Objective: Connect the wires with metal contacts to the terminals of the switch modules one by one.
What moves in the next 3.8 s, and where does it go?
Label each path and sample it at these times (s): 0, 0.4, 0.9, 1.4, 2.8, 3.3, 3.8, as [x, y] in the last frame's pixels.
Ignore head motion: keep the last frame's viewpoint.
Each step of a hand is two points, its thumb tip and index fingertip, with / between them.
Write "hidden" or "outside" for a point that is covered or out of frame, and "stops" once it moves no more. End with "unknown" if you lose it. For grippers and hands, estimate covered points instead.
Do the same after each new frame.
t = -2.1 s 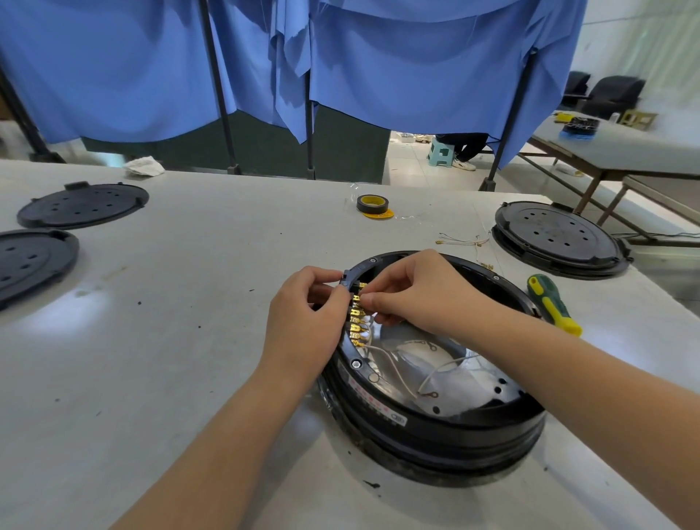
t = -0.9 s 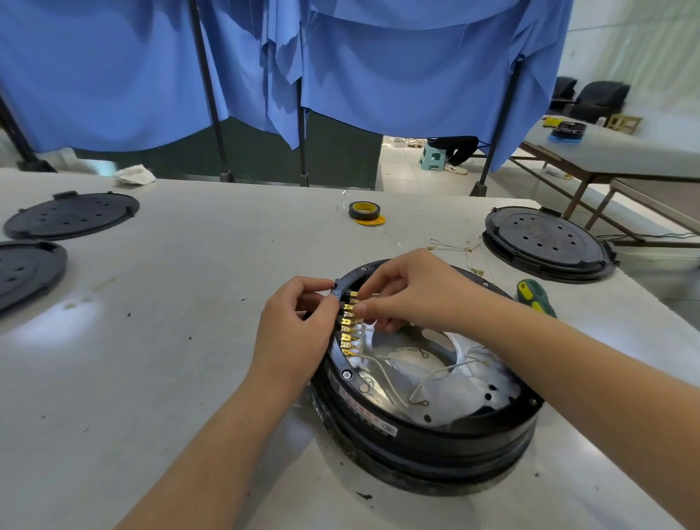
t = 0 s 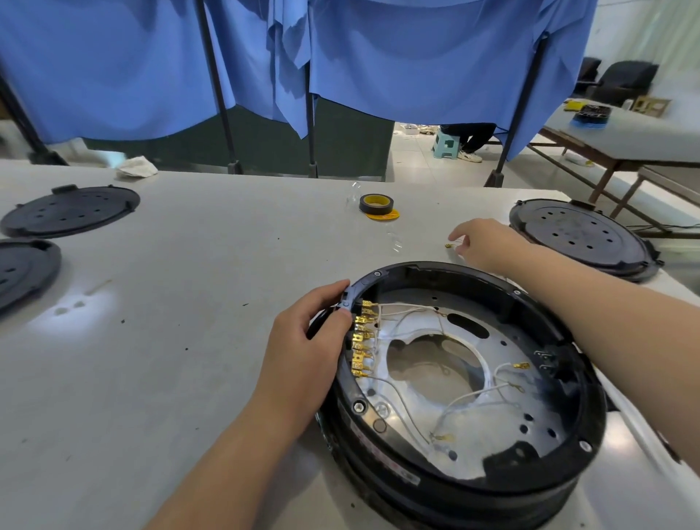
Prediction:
white wire with brass contacts: [455, 247] [462, 258] [472, 242] hidden [374, 411] [376, 395] [374, 385]
left hand: [345, 309]/[356, 279] [339, 310]/[352, 279] [340, 308]/[355, 280] [341, 306]/[352, 279] [344, 306]/[349, 294] [342, 304]/[341, 296] [341, 307]/[321, 336]
right hand: [458, 245]/[450, 239] [463, 250]/[461, 252] [450, 227]/[444, 227] [419, 274]/[415, 285] [368, 344]/[375, 344] stops

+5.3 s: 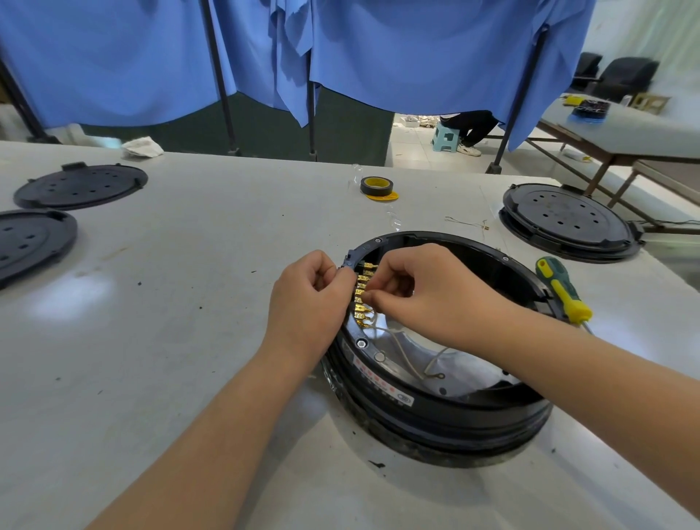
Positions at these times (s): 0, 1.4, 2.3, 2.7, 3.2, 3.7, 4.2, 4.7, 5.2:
white wire with brass contacts: [373, 307] [430, 313] [430, 313] [430, 313] [430, 313] hidden hidden hidden hidden
white wire with brass contacts: [466, 223] [468, 224] [475, 199] [463, 169] [406, 259] [410, 292] [414, 298] [419, 296] [480, 305]
left hand: [346, 268]/[327, 290] [358, 264]/[366, 242] [359, 261]/[363, 241] [357, 256]/[362, 240] [392, 268]/[392, 220] [405, 299]/[419, 285] [400, 301]/[411, 298] [414, 299]/[425, 299] [479, 291]/[492, 299]
right hand: [362, 293]/[369, 300] [487, 224]/[484, 236] [469, 218]/[469, 221] [451, 193]/[445, 193] [402, 283]/[400, 294] [414, 312]/[398, 293] [420, 318]/[402, 288] [422, 304]/[411, 281] [543, 267]/[521, 259]

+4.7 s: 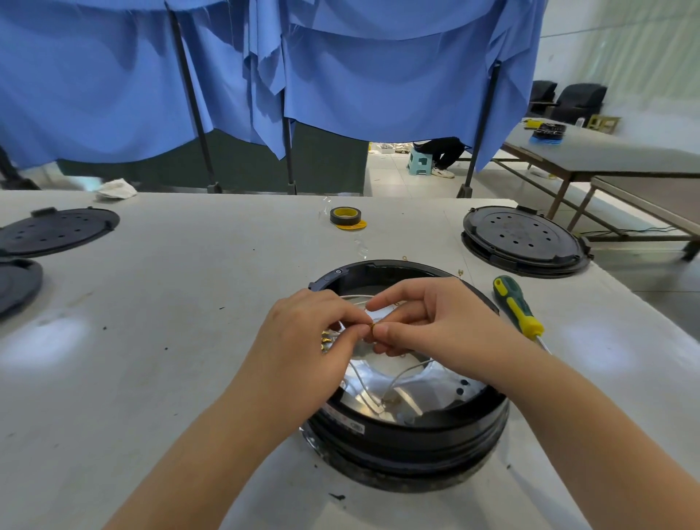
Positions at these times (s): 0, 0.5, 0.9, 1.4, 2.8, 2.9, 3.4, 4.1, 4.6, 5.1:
white wire with brass contacts: [369, 325] [430, 330] [464, 322] [470, 327] [471, 328] [470, 327] [471, 327] [471, 328] [455, 320] [477, 329]
left hand: [367, 327]/[376, 327] [424, 316]/[435, 323] [455, 317]/[469, 321] [455, 323]/[476, 331] [456, 320]/[478, 325] [453, 320]/[477, 324] [454, 321]/[476, 326] [455, 319]/[473, 326] [466, 317]/[470, 309] [470, 340]/[443, 343]
right hand: [375, 332]/[364, 310] [488, 288]/[468, 282] [488, 291]/[466, 285] [487, 291]/[464, 287] [485, 295]/[464, 288] stops

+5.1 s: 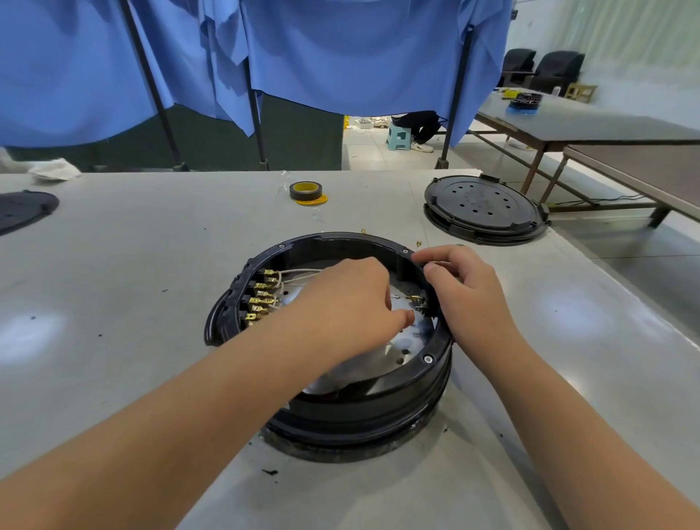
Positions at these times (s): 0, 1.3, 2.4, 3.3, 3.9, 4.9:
white wire with brass contacts: hidden [385, 326] [403, 310] [407, 308] [411, 308] [387, 305]
left hand: [414, 309]/[389, 314] [413, 299]/[421, 305] [407, 302]/[418, 305] [409, 297]/[412, 304] [407, 294]/[406, 298] [398, 314]/[385, 277]
right hand: [432, 266]/[414, 256] [430, 265]/[413, 254] [430, 266]/[412, 255] [429, 266]/[410, 256] [428, 265]/[410, 255] [426, 243]/[413, 239]

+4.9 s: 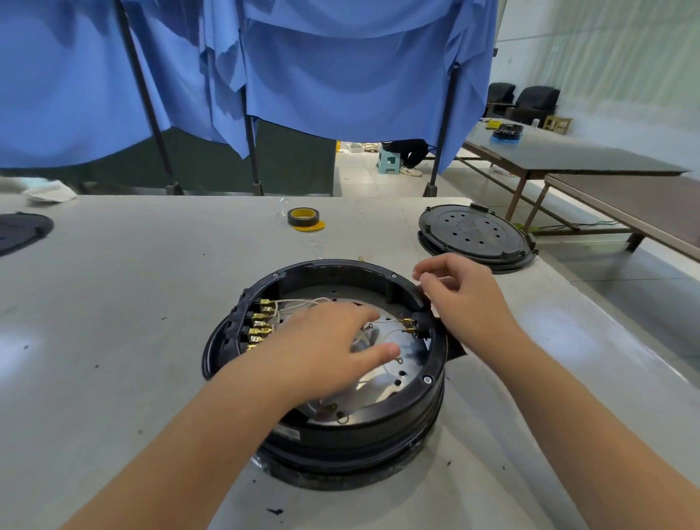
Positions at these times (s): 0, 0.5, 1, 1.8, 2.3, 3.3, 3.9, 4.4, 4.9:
white wire with brass contacts: hidden [408, 268] [410, 267] [338, 295] [303, 289] [269, 334] [267, 346] [266, 352] [259, 317]
left hand: [401, 345]/[386, 307] [399, 343]/[377, 323] [400, 343]/[383, 316] [304, 251]/[304, 272] [298, 274]/[296, 292] [260, 327]/[213, 344] [260, 330]/[218, 355] [258, 332]/[219, 355] [260, 299]/[224, 336]
right hand: [424, 274]/[413, 270] [404, 270]/[427, 273] [409, 268]/[415, 273] [315, 277]/[322, 292] [291, 298]/[296, 293] [262, 330]/[269, 336] [259, 344]/[268, 348] [258, 352]/[264, 353] [257, 327]/[260, 326]

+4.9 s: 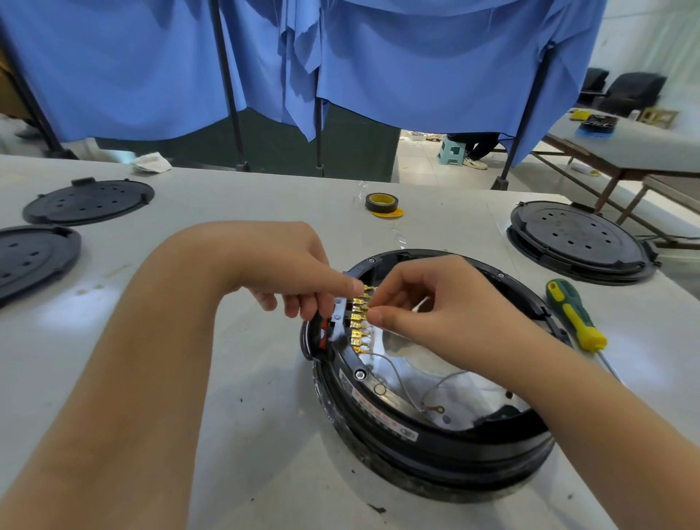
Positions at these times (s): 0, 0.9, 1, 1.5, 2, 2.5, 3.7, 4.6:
white wire with brass contacts: [369, 305] [366, 291] [365, 296] [364, 328] [365, 336] [365, 335] [357, 336] [356, 334]
left hand: [367, 285]/[331, 320] [371, 281]/[356, 303] [371, 285]/[355, 308] [359, 321]/[312, 335] [356, 326]/[323, 344] [358, 326]/[323, 342] [350, 319]/[320, 341] [349, 319]/[321, 341]
right hand: [365, 315]/[370, 314] [363, 295]/[360, 292] [363, 299]/[360, 300] [357, 331]/[362, 331] [357, 343]/[364, 346] [356, 342]/[364, 342] [352, 336]/[355, 341] [352, 335]/[353, 338]

